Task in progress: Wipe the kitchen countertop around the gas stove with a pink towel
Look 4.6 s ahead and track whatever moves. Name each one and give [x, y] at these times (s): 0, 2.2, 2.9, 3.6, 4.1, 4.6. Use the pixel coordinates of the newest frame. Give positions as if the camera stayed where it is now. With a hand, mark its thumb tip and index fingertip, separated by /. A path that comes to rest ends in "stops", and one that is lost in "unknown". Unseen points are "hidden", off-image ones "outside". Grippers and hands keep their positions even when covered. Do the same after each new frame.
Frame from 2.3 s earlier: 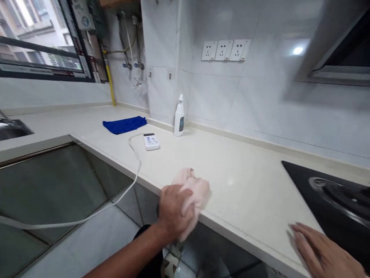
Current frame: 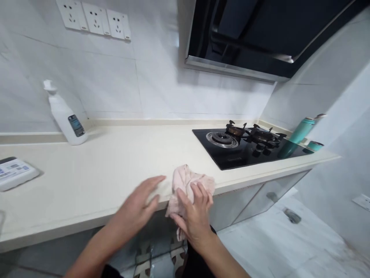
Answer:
pink towel: [188, 191] [249, 170] [241, 152] [151, 194] [197, 182] [233, 174]
left hand: [157, 194]/[165, 177] [137, 187]/[140, 179] [142, 186]/[143, 178] [134, 176]/[139, 172] [144, 182]/[144, 177] [145, 183]/[147, 178]
right hand: [173, 210]/[178, 190] [253, 162]/[249, 164] [237, 148]/[243, 144] [150, 213]/[148, 193] unknown

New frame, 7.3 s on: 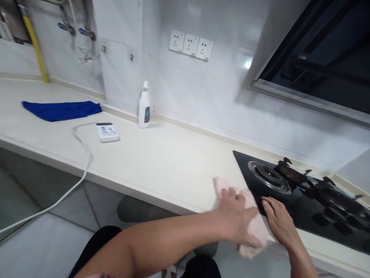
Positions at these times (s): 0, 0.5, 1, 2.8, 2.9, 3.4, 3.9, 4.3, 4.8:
pink towel: [244, 215] [196, 204] [90, 166] [94, 172] [95, 171] [132, 181] [191, 202] [255, 225] [180, 196]
left hand: [265, 249]/[255, 212] [190, 228]/[200, 209] [84, 175]/[87, 161] [88, 185]/[91, 171] [86, 184]/[89, 170] [124, 193]/[129, 183] unknown
right hand: [265, 204]/[261, 200] [264, 208]/[263, 202] [264, 208]/[263, 204] [263, 210]/[261, 205] [264, 209]/[261, 204] [268, 202]/[259, 199] [299, 215]/[289, 208] [240, 232]/[247, 217] [158, 198]/[169, 191]

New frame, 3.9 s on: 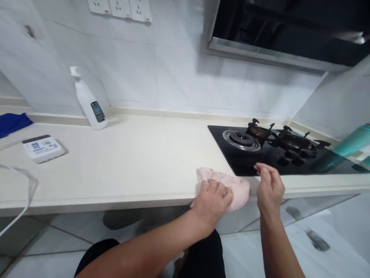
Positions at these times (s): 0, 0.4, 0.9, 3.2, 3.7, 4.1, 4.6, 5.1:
pink towel: [168, 194] [229, 191] [155, 192] [213, 127] [209, 130] [206, 134] [219, 174] hidden
right hand: [263, 169]/[256, 166] [218, 202]/[223, 186] [129, 203]/[141, 191] [212, 116]/[213, 118] unknown

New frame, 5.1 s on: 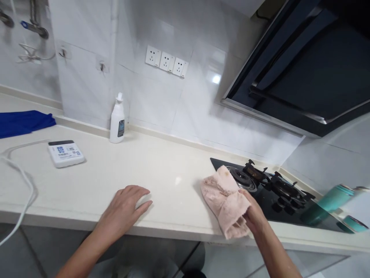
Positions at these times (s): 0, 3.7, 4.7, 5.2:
pink towel: hidden [142, 146] [99, 212] [167, 159]
left hand: [148, 202]/[149, 196] [79, 202]/[82, 194] [86, 187]/[92, 182] [82, 183]/[86, 183]

